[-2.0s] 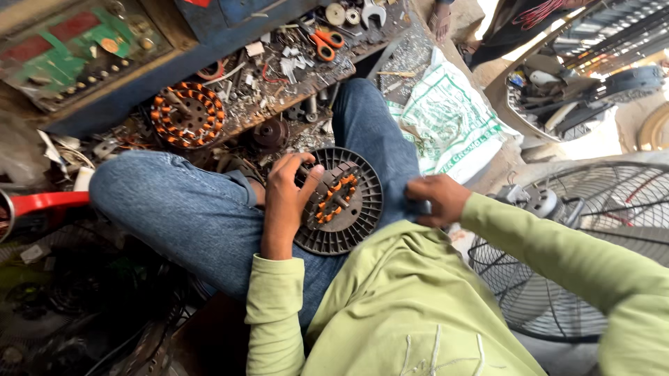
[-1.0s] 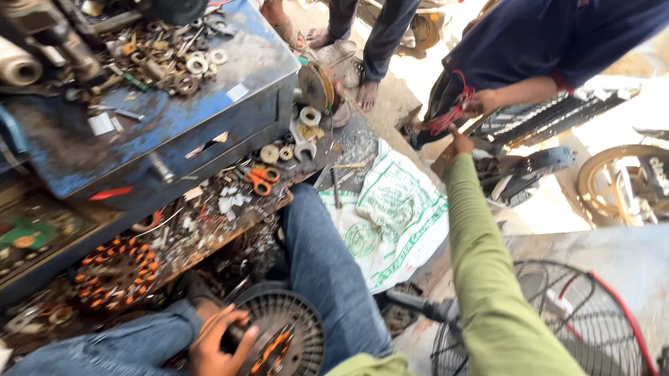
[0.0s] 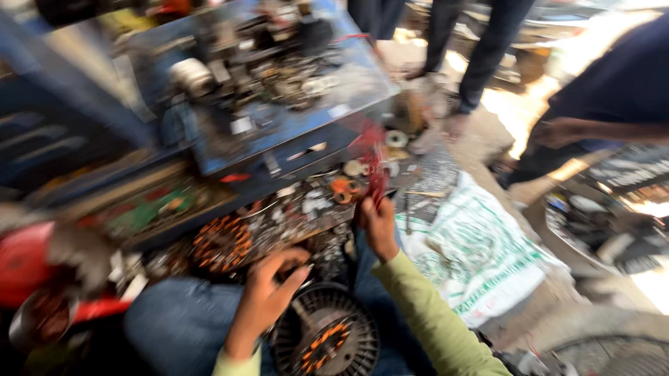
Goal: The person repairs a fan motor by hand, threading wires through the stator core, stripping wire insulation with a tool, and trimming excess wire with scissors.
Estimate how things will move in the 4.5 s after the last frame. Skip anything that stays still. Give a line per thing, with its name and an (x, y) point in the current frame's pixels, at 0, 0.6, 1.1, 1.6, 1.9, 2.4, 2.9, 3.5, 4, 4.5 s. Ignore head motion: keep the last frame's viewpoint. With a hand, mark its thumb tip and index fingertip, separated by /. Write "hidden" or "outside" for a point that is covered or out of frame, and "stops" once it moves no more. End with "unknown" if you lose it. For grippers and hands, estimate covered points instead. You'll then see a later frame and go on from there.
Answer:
bundle of red and black wires: (373, 167) (282, 233) (290, 234) (284, 238) (286, 231) (290, 231) (289, 234) (287, 238) (281, 243) (286, 248)
left hand: (304, 269)/(302, 257) (281, 244)/(273, 230) (295, 248)/(288, 235) (287, 243)/(285, 237) (289, 246)/(285, 236) (289, 247)/(283, 235) (285, 242)/(285, 236) (277, 238)/(280, 240) (256, 234)/(270, 243) (253, 243)/(263, 245)
right hand: (366, 197)/(355, 198) (295, 261)/(290, 242) (303, 229)/(301, 225) (311, 216)/(307, 212) (296, 231)/(295, 215) (296, 228)/(295, 209) (304, 223)/(306, 210) (294, 248)/(287, 230) (288, 252)/(280, 236) (296, 243)/(286, 239)

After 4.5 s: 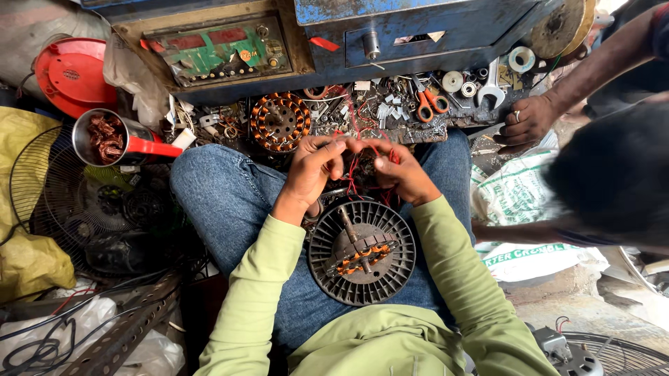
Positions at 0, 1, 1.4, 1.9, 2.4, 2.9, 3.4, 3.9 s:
bundle of red and black wires: (366, 162) (363, 175) (425, 171) (475, 229) outside outside (300, 359) (303, 369)
left hand: (340, 144)/(348, 150) (279, 132)/(286, 115) (95, 190)/(123, 183) (46, 312)/(68, 313) outside (288, 359)/(281, 350) (298, 317)/(291, 318) (309, 349)/(299, 332)
right hand: (378, 162)/(369, 153) (395, 139)/(393, 153) (437, 143)/(434, 156) (559, 163)/(535, 185) (316, 313)/(314, 354) (287, 327)/(273, 330) (307, 357)/(307, 328) (315, 337)/(316, 332)

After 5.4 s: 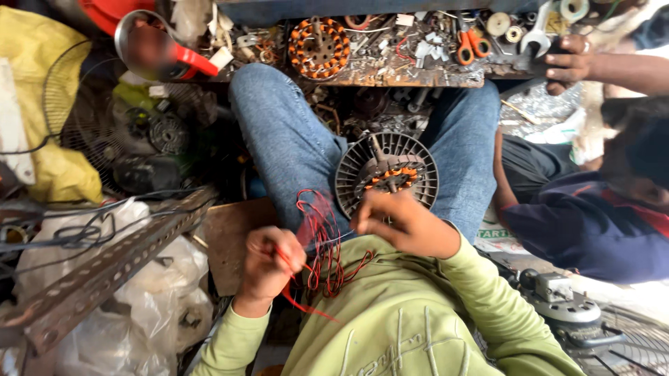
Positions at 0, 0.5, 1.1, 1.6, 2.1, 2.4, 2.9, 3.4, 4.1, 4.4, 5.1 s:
bundle of red and black wires: (322, 251) (318, 226) (320, 222) (321, 228) (323, 234) (322, 234) (323, 233) (328, 234) (309, 224) (323, 257) (322, 244)
fan stator with shaft in black ribbed housing: (388, 178) (388, 178) (381, 180) (387, 179) (391, 184) (390, 185) (387, 187) (391, 189) (380, 197) (384, 191) (384, 191)
left hand: (283, 263)/(285, 254) (321, 165)/(319, 167) (330, 166)/(329, 168) (320, 168)/(321, 171) (322, 168)/(322, 171) (322, 168)/(321, 172) (318, 171)/(317, 174) (320, 177)/(318, 180) (281, 201)/(273, 191) (291, 203)/(284, 195) (307, 204)/(304, 200)
right hand: (363, 220)/(366, 218) (403, 158)/(408, 159) (384, 150)/(376, 138) (388, 148)/(378, 136) (392, 149)/(382, 138) (391, 150)/(382, 139) (391, 150)/(382, 137) (392, 156)/(385, 141) (392, 155)/(381, 142) (417, 141)/(418, 131) (365, 247)/(365, 236)

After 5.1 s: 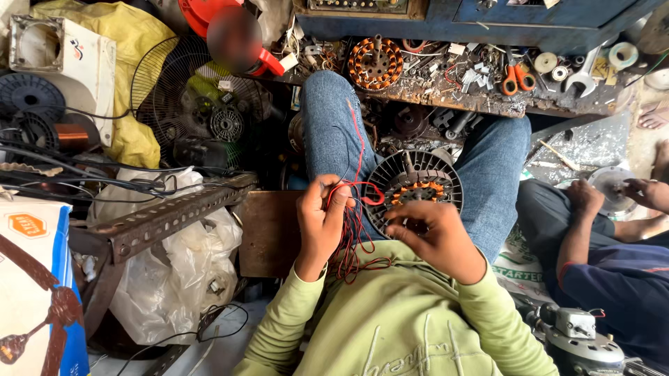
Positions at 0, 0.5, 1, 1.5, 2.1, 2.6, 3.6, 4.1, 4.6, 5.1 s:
bundle of red and black wires: (351, 225) (355, 227) (358, 232) (364, 236) (356, 232) (385, 203) (340, 218) (336, 218) (351, 234) (342, 226)
orange-handled scissors: (515, 75) (515, 75) (515, 75) (515, 75) (515, 75) (515, 75) (515, 75) (515, 75) (498, 87) (506, 90)
left hand: (345, 186)/(343, 184) (353, 189)/(349, 191) (355, 197)/(353, 198) (374, 211)/(369, 208) (348, 227)/(356, 230) unknown
right hand: (389, 233)/(391, 225) (405, 207)/(407, 195) (427, 190)/(424, 184) (405, 190)/(394, 190) (425, 171)/(417, 169) (418, 207)/(409, 202) (395, 213)/(391, 207) (394, 209)/(396, 206) (503, 86)/(508, 83) (506, 83)/(513, 91)

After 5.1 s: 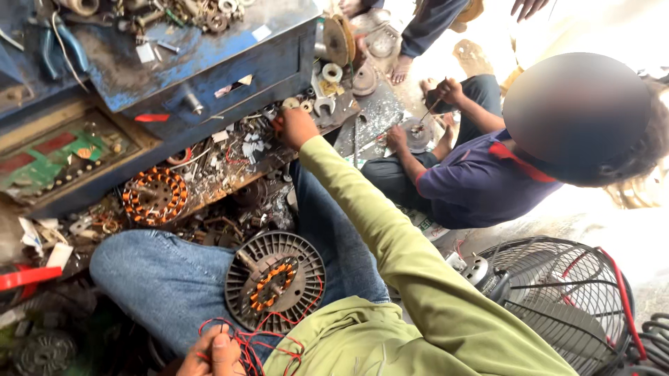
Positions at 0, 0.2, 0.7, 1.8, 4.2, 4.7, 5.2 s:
bundle of red and black wires: (249, 345) (249, 342) (257, 350) outside hidden hidden hidden
orange-handled scissors: (279, 123) (285, 128) (304, 256) (281, 329) hidden hidden (301, 281)
left hand: (207, 339)/(209, 339) (213, 323)/(215, 322) (232, 324)/(231, 316) (243, 353)/(238, 340) unknown
right hand: (272, 122)/(283, 124) (282, 130)/(292, 130) (321, 274)/(307, 248) (308, 337)/(276, 319) (402, 9)/outside outside (277, 241)/(267, 226)

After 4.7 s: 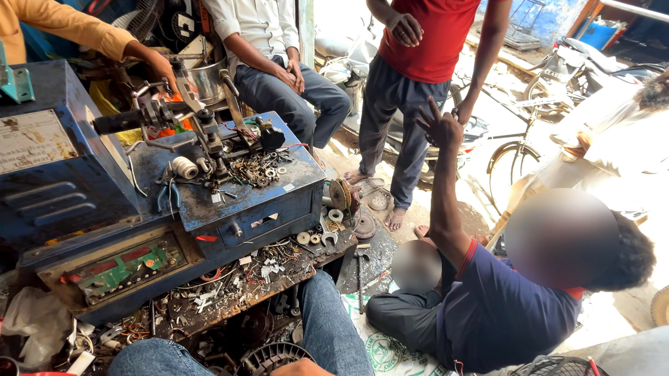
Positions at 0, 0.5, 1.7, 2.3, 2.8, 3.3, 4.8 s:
right hand: (416, 119)/(416, 104) (282, 328)/(275, 311) outside outside outside outside outside

